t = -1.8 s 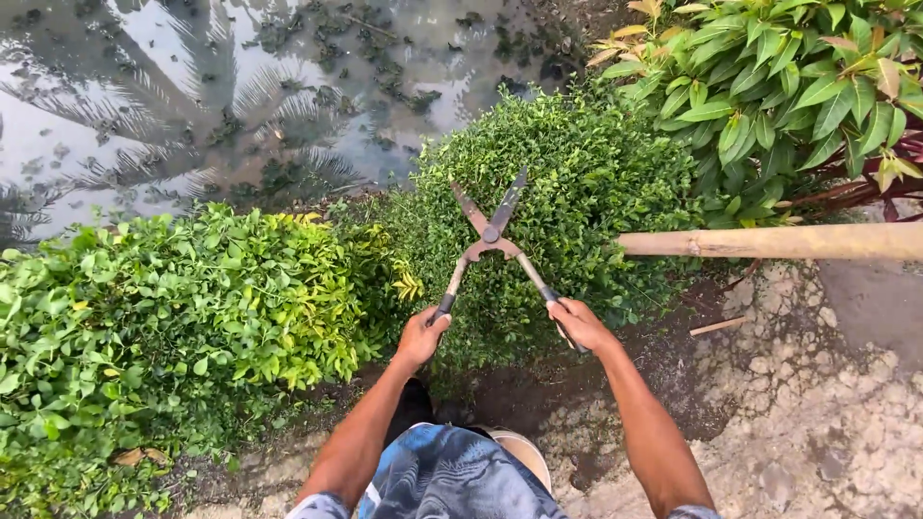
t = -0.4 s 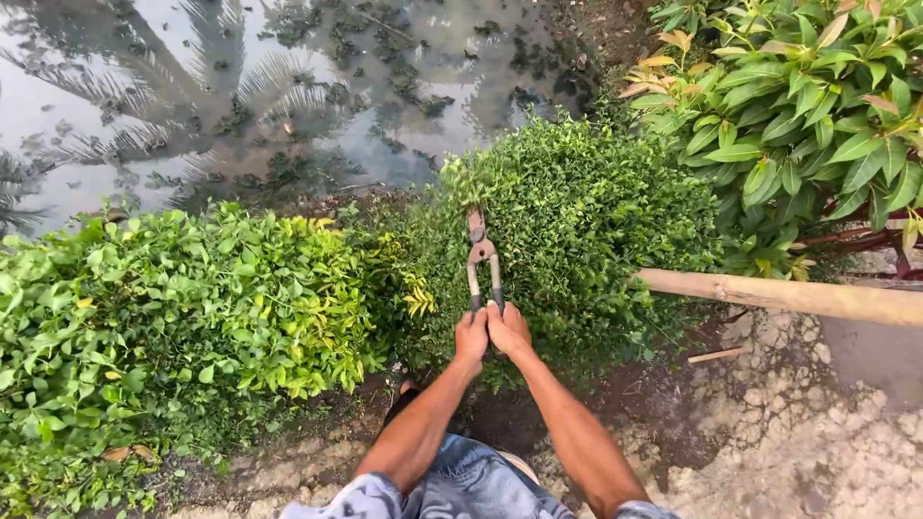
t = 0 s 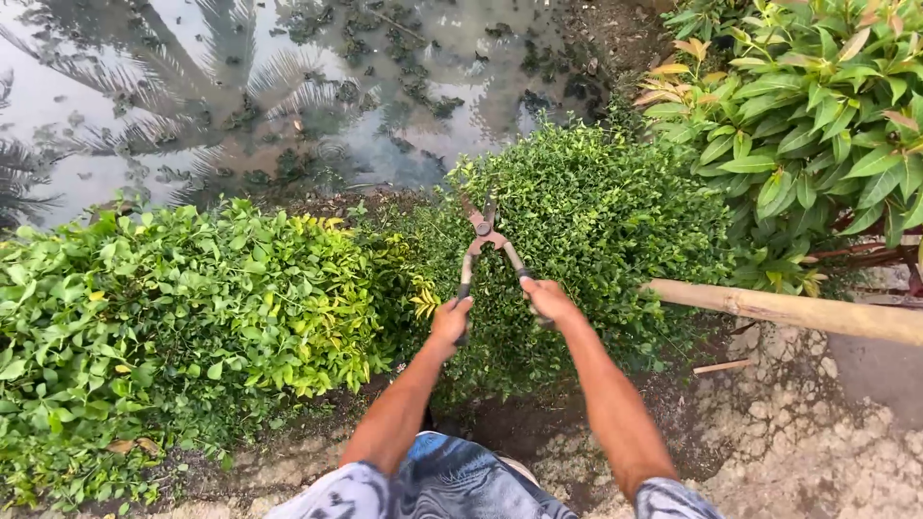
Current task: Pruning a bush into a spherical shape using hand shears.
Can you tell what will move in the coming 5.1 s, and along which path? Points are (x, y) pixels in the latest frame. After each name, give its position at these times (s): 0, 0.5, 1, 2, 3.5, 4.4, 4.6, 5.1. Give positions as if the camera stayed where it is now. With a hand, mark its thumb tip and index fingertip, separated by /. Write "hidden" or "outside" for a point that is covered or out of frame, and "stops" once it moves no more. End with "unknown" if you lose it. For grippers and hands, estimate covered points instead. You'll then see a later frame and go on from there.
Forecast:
hedge shears with black grips: (486, 235) (489, 235) (484, 222) (475, 204) (471, 248) (475, 253) (476, 272) (485, 277)
left hand: (474, 299)/(473, 307) (471, 302)/(472, 310) (457, 295)/(464, 300) (473, 253)/(478, 263) (473, 310)/(486, 318) (469, 333)/(485, 338) (472, 361)/(490, 366) (488, 332)/(503, 345)
right hand: (517, 281)/(521, 301) (531, 278)/(535, 296) (534, 248)/(545, 268) (496, 224)/(509, 237) (497, 287)/(516, 290) (517, 277)/(544, 284) (526, 293)/(556, 298) (501, 315)/(523, 314)

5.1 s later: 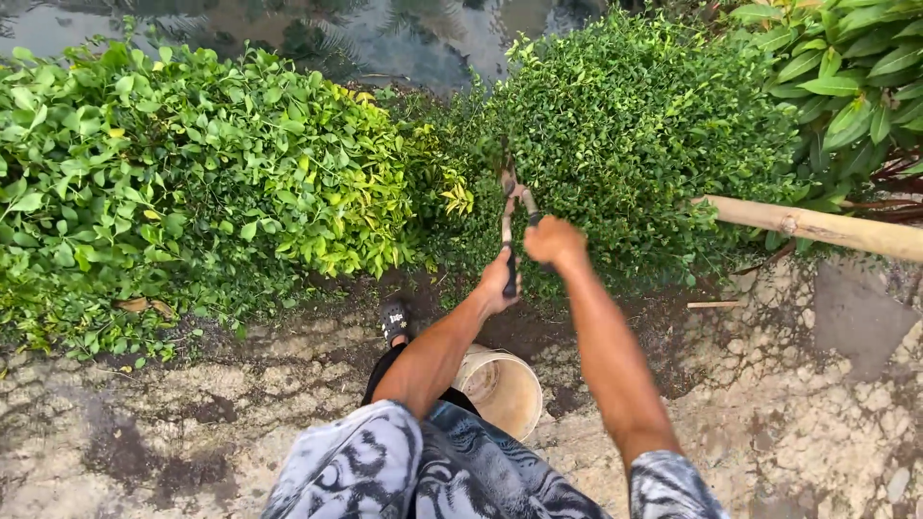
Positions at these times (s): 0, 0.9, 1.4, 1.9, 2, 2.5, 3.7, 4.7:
hedge shears with black grips: (513, 192) (529, 219) (542, 222) (528, 227) (534, 202) (532, 197) (553, 221) (563, 254)
left hand: (505, 249)/(518, 264) (518, 286)/(530, 301) (522, 298)/(534, 308) (507, 304)/(520, 314) (514, 281)/(527, 293) (515, 274)/(527, 285) (525, 306)/(523, 318) (538, 331)/(534, 342)
right hand: (528, 231)/(547, 234) (555, 268)/(571, 272) (580, 271)/(594, 279) (575, 268)/(593, 278) (571, 248)/(589, 257) (569, 239)/(582, 252) (622, 281)/(627, 285) (633, 306)/(638, 308)

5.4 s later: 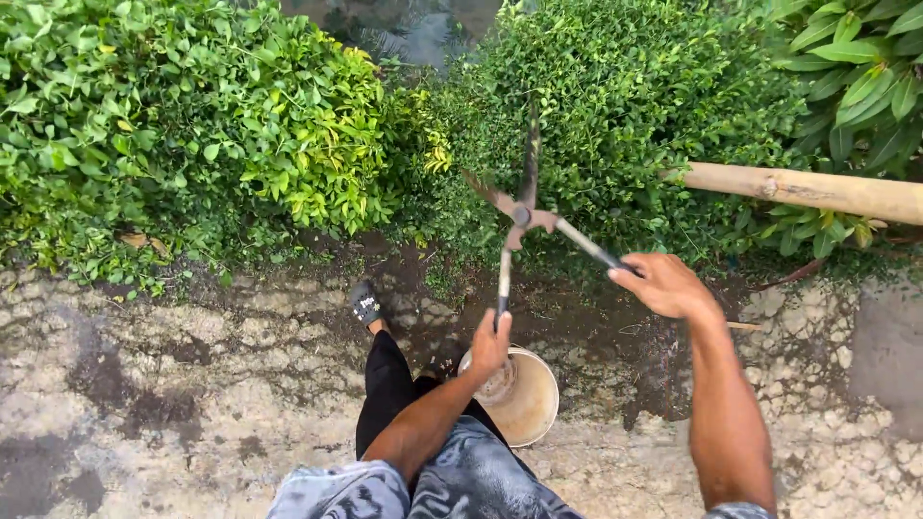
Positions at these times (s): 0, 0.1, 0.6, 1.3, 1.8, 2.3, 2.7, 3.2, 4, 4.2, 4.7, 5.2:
hedge shears with black grips: (525, 219) (546, 247) (508, 216) (546, 237) (522, 223) (520, 202) (549, 237) (508, 218) (507, 212) (536, 233) (585, 269) (504, 241)
left hand: (509, 315)/(504, 325) (531, 341)/(525, 350) (524, 298)/(528, 313) (557, 331)/(558, 345) (538, 293)/(545, 309) (535, 276)/(542, 289) (560, 331)/(560, 345) (531, 287)/(547, 297) (529, 286)/(545, 299) (560, 325)/(565, 339) (603, 369)/(604, 379) (539, 318)/(548, 332)
right hand: (611, 276)/(625, 281) (637, 298)/(655, 305) (570, 260)/(584, 263) (623, 287)/(640, 295) (559, 287)/(572, 287) (554, 271)/(566, 275) (628, 289)/(646, 292) (544, 282)/(562, 285) (542, 271)/(560, 274) (610, 287)/(632, 294) (686, 335)/(704, 335) (563, 295)/(579, 297)

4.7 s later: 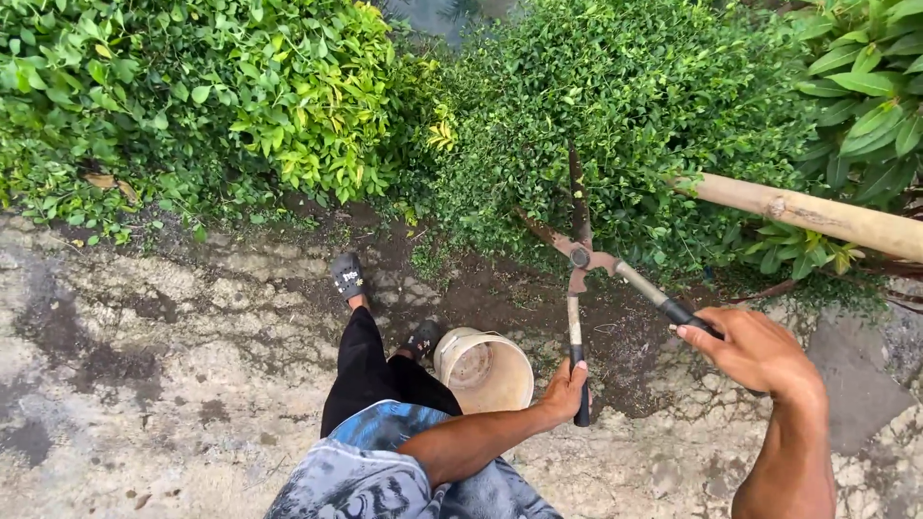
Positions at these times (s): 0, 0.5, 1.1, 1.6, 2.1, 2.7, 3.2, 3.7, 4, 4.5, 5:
hedge shears with black grips: (583, 261) (506, 223) (507, 214) (507, 192) (509, 212) (490, 217) (477, 222) (473, 244) (470, 219) (470, 223) (458, 195)
left hand: (584, 362)/(583, 373) (528, 306)/(535, 321) (524, 293)/(537, 304) (509, 274)/(519, 293) (519, 301)/(526, 318) (498, 277)/(518, 293) (484, 285)/(495, 304) (477, 321)/(486, 342) (472, 283)/(481, 305) (470, 283)/(480, 303) (449, 265)/(455, 288)
right hand: (678, 331)/(693, 335) (560, 282)/(574, 287) (542, 282)/(557, 287) (552, 239)/(571, 256) (561, 262)/(580, 269) (501, 279)/(519, 282) (494, 271)/(511, 282) (506, 267)/(530, 280) (492, 251)/(513, 262) (485, 260)/(504, 272) (481, 226)/(500, 238)

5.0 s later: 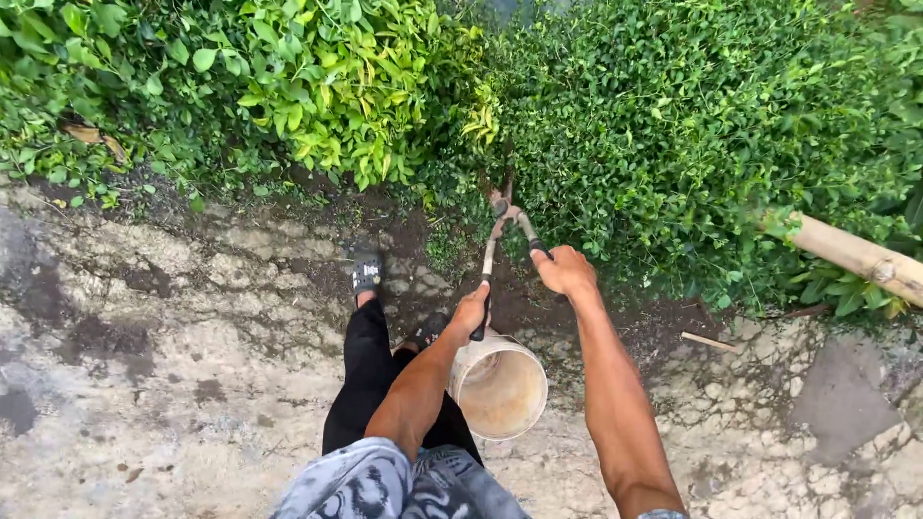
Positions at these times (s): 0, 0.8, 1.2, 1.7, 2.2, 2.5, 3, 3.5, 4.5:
hedge shears with black grips: (506, 212) (509, 218) (513, 203) (520, 177) (516, 177) (516, 161) (508, 211) (515, 210) (483, 221)
left hand: (485, 285)/(489, 310) (480, 277)/(481, 298) (483, 275)/(481, 295) (490, 234)/(490, 259) (484, 240)/(482, 264) (501, 216)/(499, 242) (484, 280)/(484, 305) (494, 292)/(493, 314) (462, 286)/(463, 306)
right hand: (533, 258)/(550, 269) (525, 260)/(535, 277) (523, 259)/(533, 275) (534, 211)/(541, 236) (545, 208)/(558, 234) (516, 210)/(524, 228) (540, 236)/(554, 258) (544, 248)/(561, 264) (508, 253)/(520, 269)

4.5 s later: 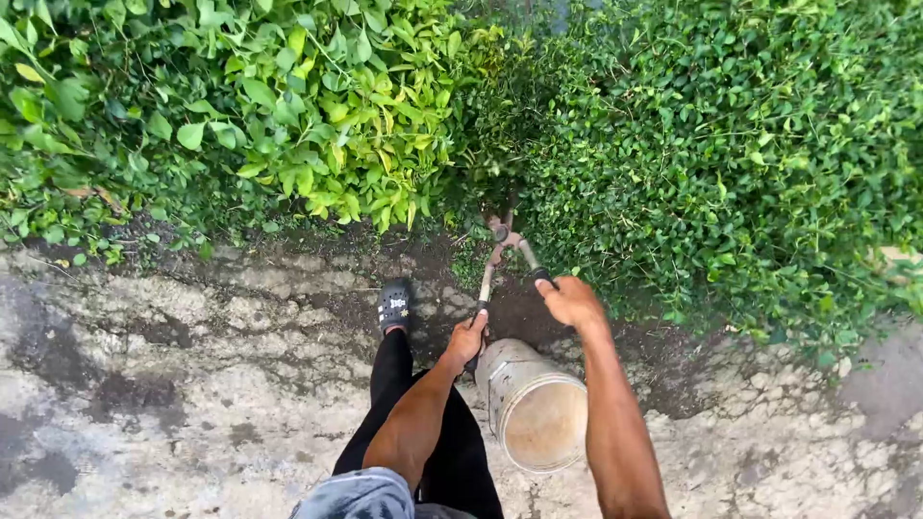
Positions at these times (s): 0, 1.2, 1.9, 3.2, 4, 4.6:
hedge shears with black grips: (505, 238) (566, 122) (514, 218) (575, 160) (648, 224) (686, 268)
left hand: (486, 305)/(488, 325) (514, 175)/(516, 208) (469, 297)/(474, 319) (521, 230)/(524, 260) (543, 283)/(516, 278) (586, 333)/(558, 321)
right hand: (538, 281)/(550, 294) (584, 156)/(589, 185) (525, 296)/(532, 307) (573, 222)/(582, 234) (624, 345)/(619, 353) (666, 372)/(653, 377)

